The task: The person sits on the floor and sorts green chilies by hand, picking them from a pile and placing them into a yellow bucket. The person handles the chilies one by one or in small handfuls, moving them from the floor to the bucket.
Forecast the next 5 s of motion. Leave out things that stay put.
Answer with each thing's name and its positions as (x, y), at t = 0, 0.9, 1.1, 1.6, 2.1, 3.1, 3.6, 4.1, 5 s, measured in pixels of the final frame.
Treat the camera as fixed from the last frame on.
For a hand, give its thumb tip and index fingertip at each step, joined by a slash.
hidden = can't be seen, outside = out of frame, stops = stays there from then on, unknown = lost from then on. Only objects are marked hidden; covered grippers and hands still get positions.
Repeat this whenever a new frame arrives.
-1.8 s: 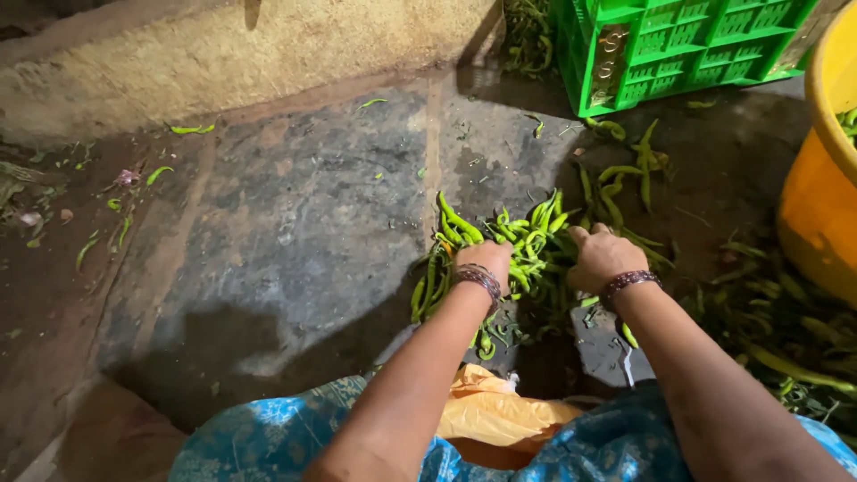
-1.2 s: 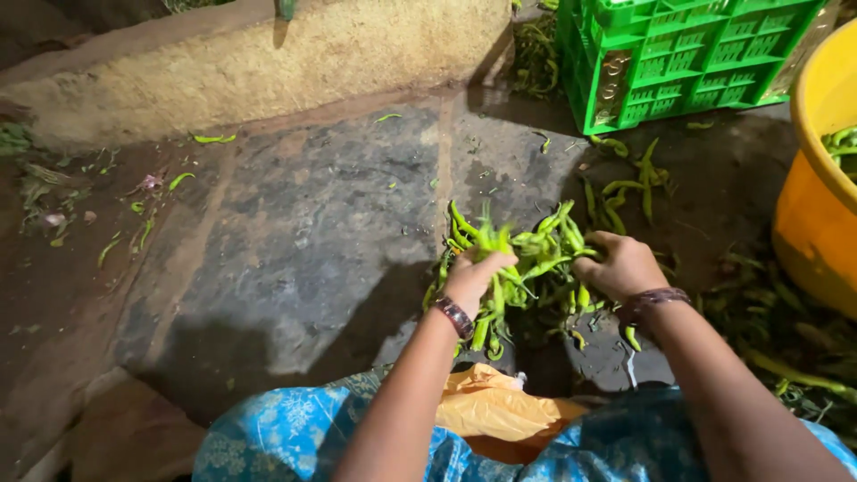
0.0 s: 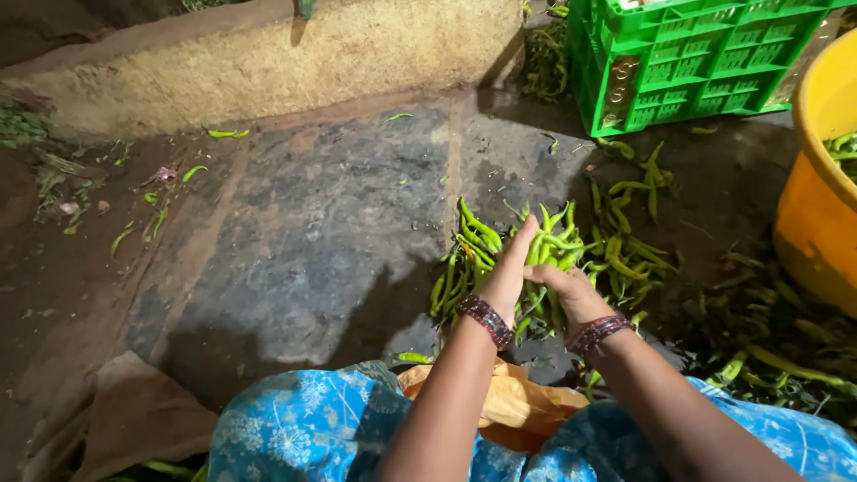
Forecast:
bunch of green chilies: hidden hidden hidden hidden (494, 294) (562, 296) (546, 301) (538, 300) (523, 296)
thick pale green chili: hidden hidden hidden hidden hidden hidden (623, 243) (567, 283) (566, 258)
left hand: (525, 222)/(533, 224) (622, 353)/(608, 343) (601, 369)/(596, 359) (470, 271)/(468, 270) (514, 304)/(462, 262) (576, 316)/(569, 287) (536, 271)/(538, 249) (526, 271)/(521, 254) (487, 260)/(510, 256)

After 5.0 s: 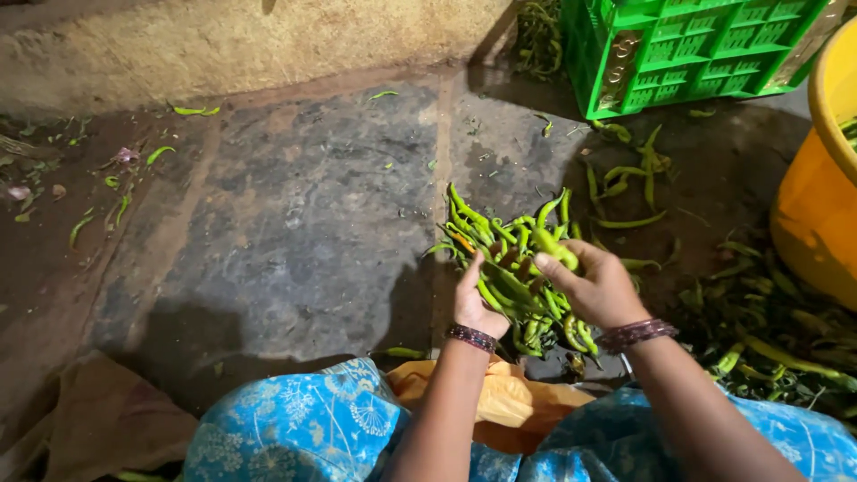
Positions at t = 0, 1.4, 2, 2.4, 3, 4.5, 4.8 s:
bunch of green chilies: (509, 287) (418, 218) (371, 226) (366, 217) (366, 210) (382, 217) (386, 213)
left hand: (472, 249)/(496, 245) (403, 183)/(407, 178) (357, 198)/(360, 194) (352, 189)/(354, 186) (352, 181)/(357, 177) (372, 187)/(374, 183) (374, 184)/(377, 180)
right hand: (540, 264)/(544, 256) (589, 321)/(610, 307) (592, 315)/(611, 305) (595, 324)/(619, 316) (507, 324)/(507, 315) (570, 304)/(606, 309) (594, 283)/(598, 297)

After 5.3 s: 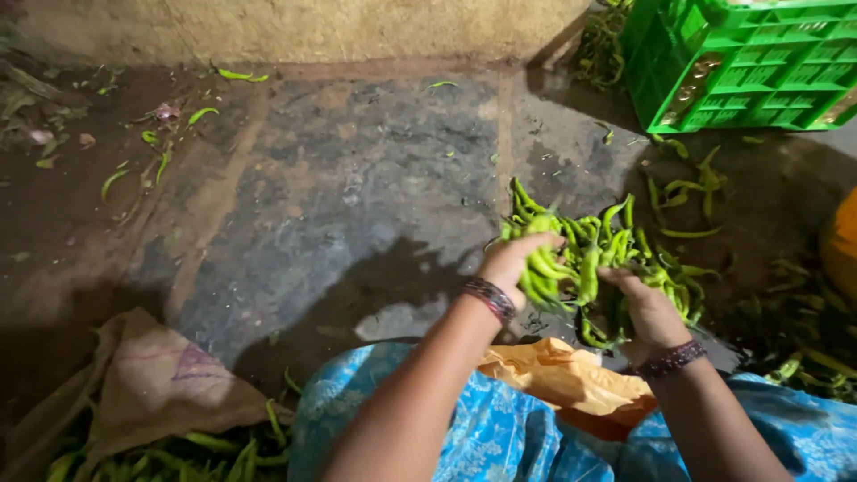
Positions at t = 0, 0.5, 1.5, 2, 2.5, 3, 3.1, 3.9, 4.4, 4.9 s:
bunch of green chilies: (542, 261) (564, 255) hidden hidden hidden hidden hidden hidden hidden hidden
left hand: (543, 232)/(548, 228) (565, 238)/(568, 240) (491, 202)/(493, 213) (498, 210)/(497, 234) (509, 219)/(486, 249) (521, 237)/(498, 262) (529, 244)/(507, 267) (523, 246)/(512, 256) (521, 242)/(509, 255) (514, 254)/(497, 265)
right hand: (614, 274)/(603, 277) (551, 273)/(577, 220) (713, 248)/(717, 234) (558, 288)/(574, 283) (776, 319)/(810, 293) (576, 339)/(588, 340) (579, 338)/(588, 340) (559, 292)/(544, 260) (592, 279)/(588, 255) (805, 276)/(811, 253)

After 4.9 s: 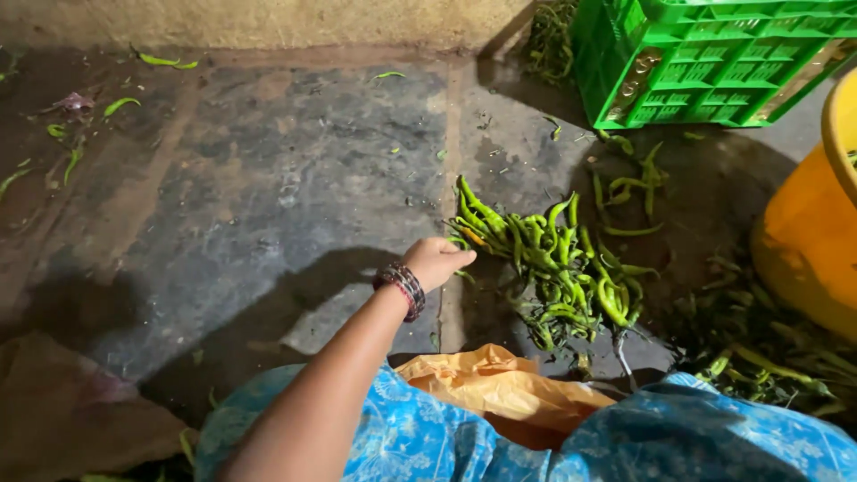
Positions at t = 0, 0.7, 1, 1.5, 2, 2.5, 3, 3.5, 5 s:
small bunch of green chilies: hidden hidden (631, 271) (621, 277) (645, 266) (584, 278) (581, 291) (613, 256) (584, 267)
bunch of curved green chilies: hidden hidden hidden hidden hidden (504, 265) (512, 264) (538, 283) (515, 306)
left hand: (472, 257)/(457, 268) (518, 292)/(519, 265) (570, 225)/(571, 199) (623, 215)/(597, 186) (565, 262)/(565, 248) (521, 267)/(516, 255) (521, 276)/(515, 261) (533, 290)/(539, 284) (548, 326)/(542, 322)
right hand: (743, 280)/(749, 257) (573, 302)/(578, 301) (629, 276)/(626, 258) (623, 276)/(623, 256) (646, 269)/(645, 254) (585, 286)/(583, 265) (576, 303)/(581, 288) (597, 279)/(613, 275) (595, 291)/(602, 291)

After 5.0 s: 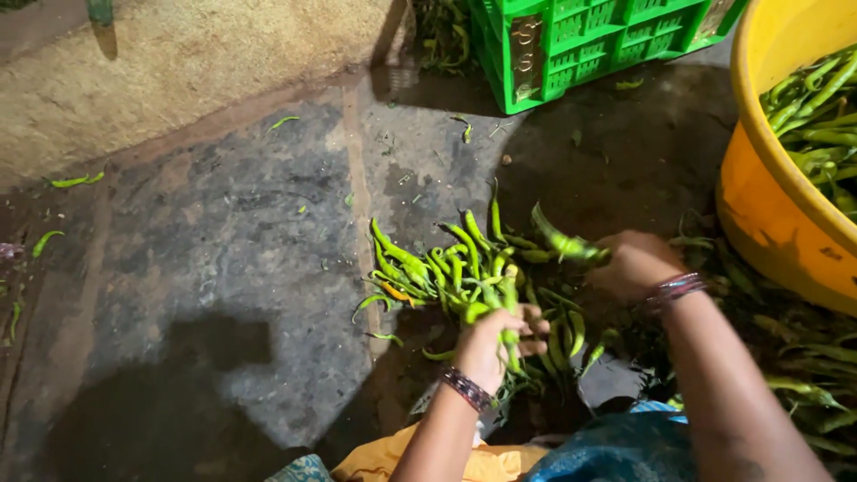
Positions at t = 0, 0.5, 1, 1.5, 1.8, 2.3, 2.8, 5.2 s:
small bunch of green chilies: (568, 244) (575, 260) (647, 226) (628, 243) (646, 199) (635, 195) (575, 250) hidden
bunch of curved green chilies: (498, 311) (514, 295) (489, 288) (566, 338) (543, 315) (588, 342) (493, 327) hidden
left hand: (539, 325)/(534, 320) (529, 309)/(528, 309) (506, 293)/(515, 280) (560, 346)/(556, 344) (557, 332)/(554, 324) (592, 348)/(588, 348) (517, 340)/(520, 308) (772, 149)/(737, 89)
right hand: (584, 273)/(596, 265) (594, 285)/(616, 274) (641, 255)/(668, 231) (634, 263)/(662, 255) (633, 218)/(626, 216) (600, 215)/(624, 207) (563, 283)/(589, 275) (749, 132)/(763, 90)

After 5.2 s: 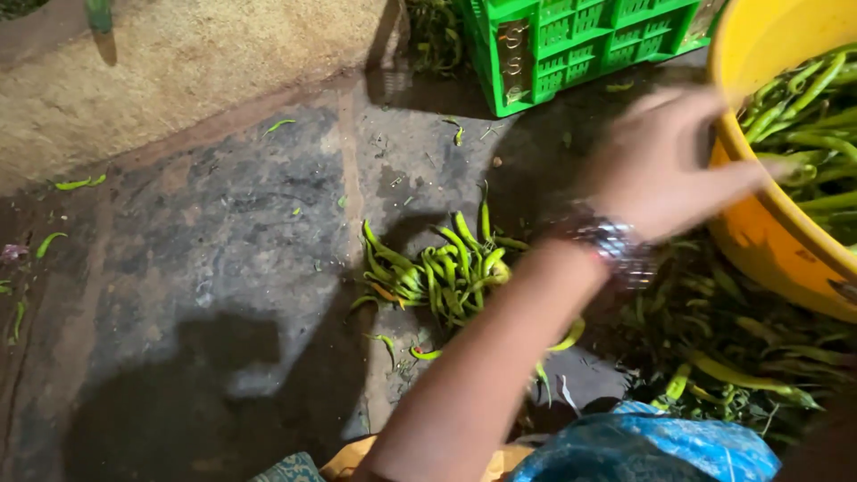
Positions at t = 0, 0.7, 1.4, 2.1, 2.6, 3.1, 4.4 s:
few slender green chilies: hidden hidden hidden (496, 323) (474, 319) (452, 284) (465, 233)
few green chilies: hidden hidden hidden (529, 292) (528, 251) (566, 264) (563, 238)
left hand: (760, 170)/(726, 108) (504, 312)/(507, 296) (472, 300)/(427, 293) (496, 332)/(492, 307) (465, 295)/(472, 289) (472, 273)/(468, 274) (481, 235)/(472, 240)
right hand: (731, 157)/(744, 116) (558, 333)/(568, 317) (561, 299)/(575, 296) (547, 293)/(529, 277) (532, 266)/(530, 268) (573, 270)/(568, 256) (547, 251)/(562, 227)

